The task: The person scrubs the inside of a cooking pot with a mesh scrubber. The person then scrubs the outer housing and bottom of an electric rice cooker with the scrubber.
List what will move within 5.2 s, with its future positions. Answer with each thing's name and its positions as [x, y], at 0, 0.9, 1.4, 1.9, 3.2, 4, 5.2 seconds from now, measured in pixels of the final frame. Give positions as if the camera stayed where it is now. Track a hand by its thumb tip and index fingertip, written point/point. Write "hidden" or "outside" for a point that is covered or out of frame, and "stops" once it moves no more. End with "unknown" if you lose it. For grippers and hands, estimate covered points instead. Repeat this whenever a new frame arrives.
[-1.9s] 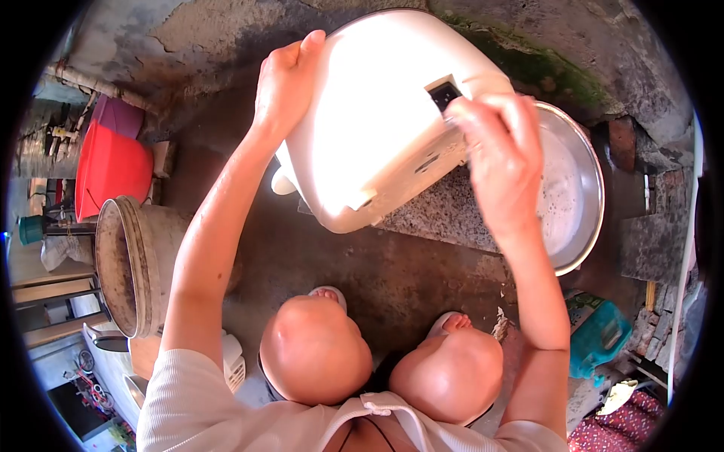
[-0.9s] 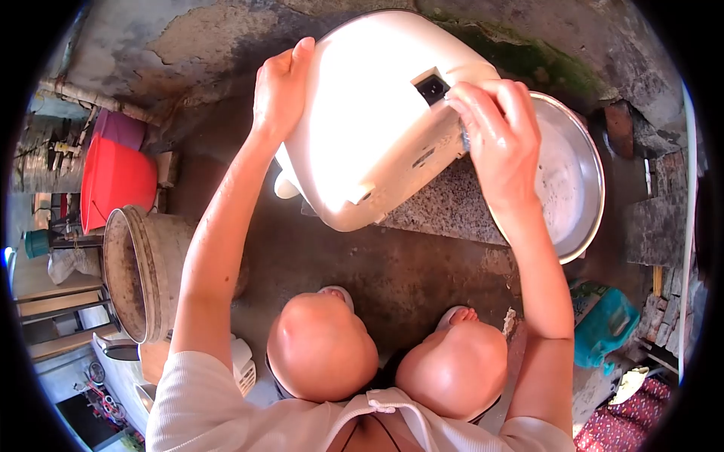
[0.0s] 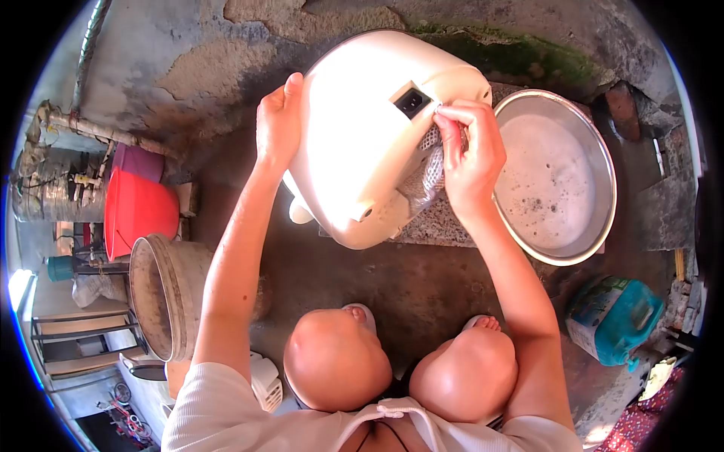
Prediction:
white electric rice cooker: [376, 136] [377, 136] [378, 137] [383, 128] [390, 129] [404, 131] [390, 124]
silver mesh scrubber cloth: [430, 164] [461, 139] [457, 136] [429, 175] [501, 299] [556, 370] [573, 327]
left hand: [298, 76]/[306, 104] [288, 89]/[303, 110] [291, 83]/[303, 111] [297, 74]/[306, 107] [298, 73]/[300, 69] [312, 69]/[306, 77] [318, 60]/[326, 70]
right hand: [436, 120]/[441, 119] [429, 55]/[438, 66] [485, 78]/[474, 65] [353, 219]/[336, 179] [498, 265]/[495, 260] [582, 348]/[570, 330] [593, 277]/[583, 293]

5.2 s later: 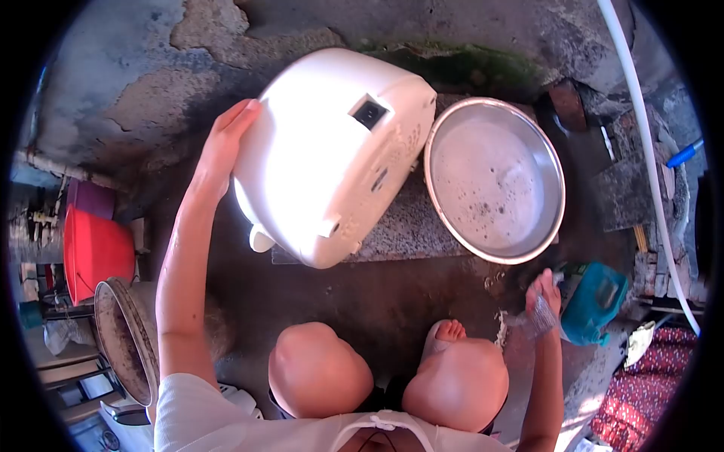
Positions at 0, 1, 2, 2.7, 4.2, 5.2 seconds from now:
white electric rice cooker: [330, 153] [304, 170] [305, 171] [297, 200] [306, 177] [317, 215]
silver mesh scrubber cloth: [536, 319] [352, 107] [414, 130] [375, 177] [346, 199] [339, 158]
left hand: [258, 94]/[267, 102] [218, 143]/[256, 149] [260, 124]/[261, 146] [240, 161]/[244, 180] [270, 118]/[272, 126] [287, 155]/[276, 182]
right hand: [548, 270]/[540, 286] [272, 89]/[281, 54] [394, 126]/[381, 98] [370, 176]/[366, 114] [320, 205]/[338, 141] [304, 152]/[300, 96]

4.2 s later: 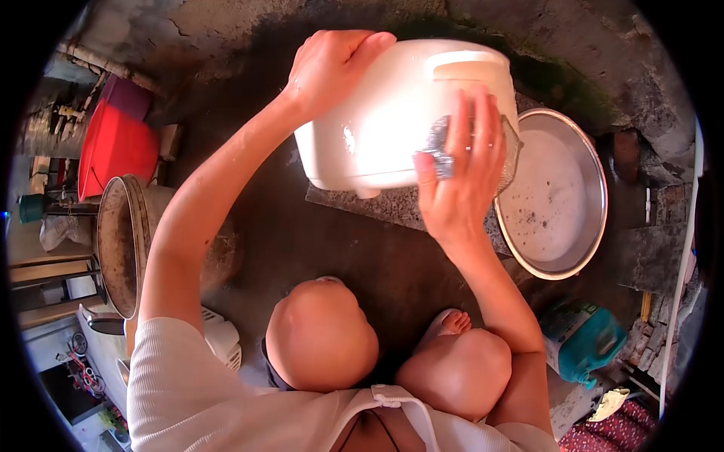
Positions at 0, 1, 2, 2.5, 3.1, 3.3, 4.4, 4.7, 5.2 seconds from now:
white electric rice cooker: [402, 115] [413, 155] [390, 154] [390, 154] [385, 147] [388, 132] [370, 127] [391, 115] [388, 120]
silver mesh scrubber cloth: [452, 149] [458, 107] [423, 136] [415, 149] [432, 112] [429, 77] [468, 95] [399, 151] [461, 127]
left hand: [388, 42]/[379, 53] [405, 81]/[376, 106] [407, 70]/[400, 97] [411, 72]/[404, 98] [384, 66]/[383, 100] [336, 68]/[353, 100] [402, 35]/[387, 50] [432, 28]/[408, 38] [430, 28]/[411, 39]
right hand: [424, 145]/[461, 91] [428, 85]/[438, 31] [389, 161]/[376, 144] [396, 163]/[377, 142] [437, 108]/[421, 82] [380, 91]/[398, 51] [440, 114]/[447, 69] [339, 204]/[323, 151] [372, 151]/[383, 88]

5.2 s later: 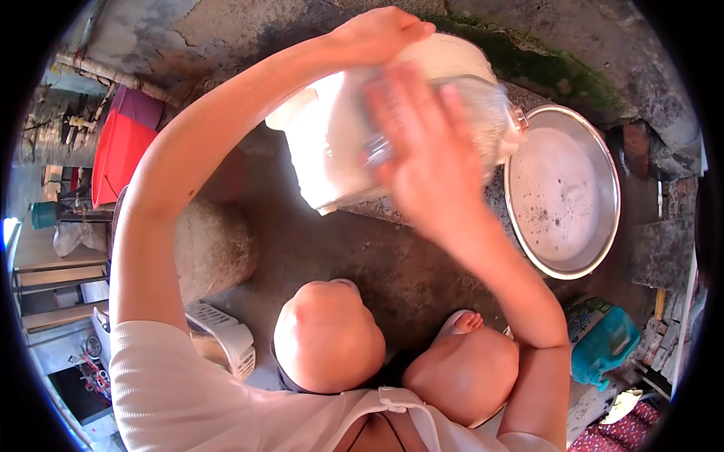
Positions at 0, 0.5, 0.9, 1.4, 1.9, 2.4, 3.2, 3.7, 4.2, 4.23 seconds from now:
white electric rice cooker: [390, 122] [381, 124] [389, 157] [404, 151] [416, 145] [403, 122] [411, 123] [419, 130] stops
silver mesh scrubber cloth: [458, 124] [477, 84] [472, 96] [434, 94] [519, 87] [487, 115] [468, 127] [484, 160] [483, 158] [479, 144]
left hand: [424, 28]/[408, 40] [393, 35]/[374, 55] [371, 76]/[353, 99] [348, 73]/[329, 92] [401, 60]/[377, 85] [369, 42]/[358, 69] [396, 38]/[375, 64] [407, 46]/[383, 71] stops
right hand: [372, 152]/[378, 91] [483, 78]/[474, 61] [407, 114]/[396, 49] [396, 83]/[383, 64] [503, 80]/[485, 79] [502, 120]/[481, 66] [437, 137]/[442, 95] [467, 169]/[466, 133] [447, 161]/[446, 133] [442, 153]/[442, 122]

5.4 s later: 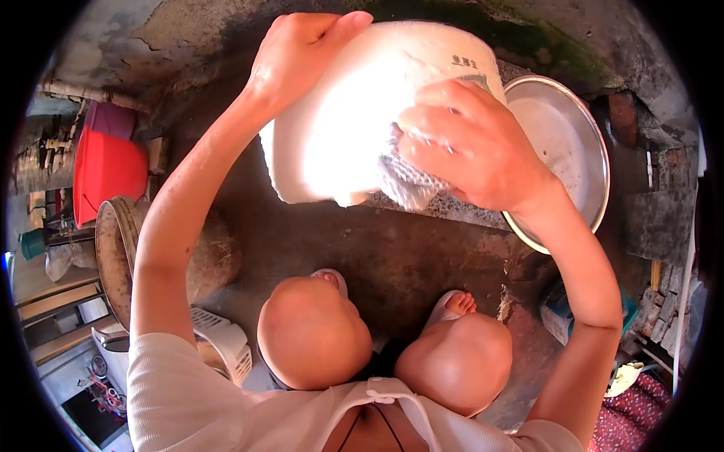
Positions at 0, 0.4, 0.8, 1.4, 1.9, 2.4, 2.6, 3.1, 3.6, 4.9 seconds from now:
silver mesh scrubber cloth: [416, 164] [419, 171] [441, 134] [396, 192] [451, 143] [396, 118] [503, 88] [456, 91] [515, 54] [509, 102]
left hand: [366, 21]/[345, 49] [353, 27]/[342, 50] [343, 25]/[330, 48] [322, 20]/[307, 52] [307, 22]/[294, 64] [326, 18]/[306, 60] [315, 21]/[297, 62] [321, 22]/[297, 65] [314, 20]/[296, 61] [318, 25]/[308, 54]
right hand: [422, 167]/[411, 145] [429, 152]/[419, 143] [432, 157]/[440, 89] [425, 186]/[423, 170] [445, 137]/[454, 129] [408, 109]/[414, 61] [450, 89]/[472, 39] [466, 80]/[466, 21] [504, 57]/[495, 56] [503, 109]/[499, 89]

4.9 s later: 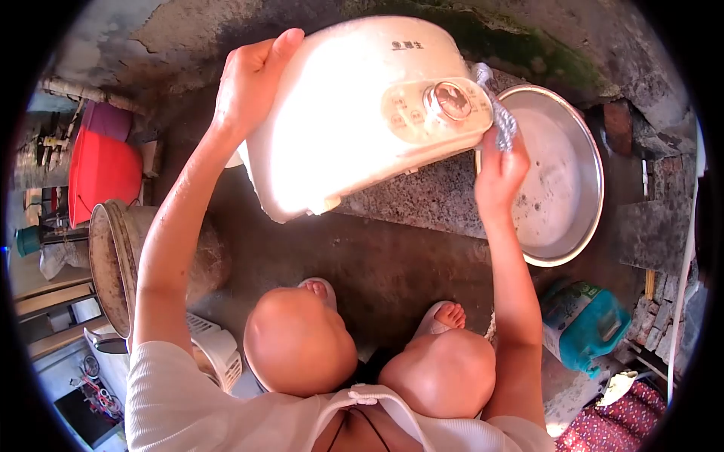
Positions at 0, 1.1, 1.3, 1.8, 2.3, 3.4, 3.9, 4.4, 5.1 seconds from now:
white electric rice cooker: [360, 115] [370, 127] [374, 127] [369, 131] [374, 134] [372, 113] [369, 115] [369, 116] [363, 117]
silver mesh scrubber cloth: [498, 113] [474, 125] [494, 160] [471, 130] [455, 161] [428, 150] [446, 152] [464, 150] [445, 151]
left hand: [302, 36]/[295, 65] [316, 41]/[306, 71] [331, 38]/[320, 64] [321, 46]/[318, 63] [334, 45]/[324, 67] [305, 26]/[293, 66] [301, 29]/[287, 72] [296, 34]/[282, 76] [263, 59]/[260, 100]
right hand: [491, 121]/[487, 100] [467, 158]/[461, 115] [478, 176]/[486, 140] [448, 151]/[439, 122] [455, 153]/[451, 130] [382, 177]/[398, 154] [421, 151]/[435, 129] [429, 147]/[444, 130] [429, 136]/[457, 124]

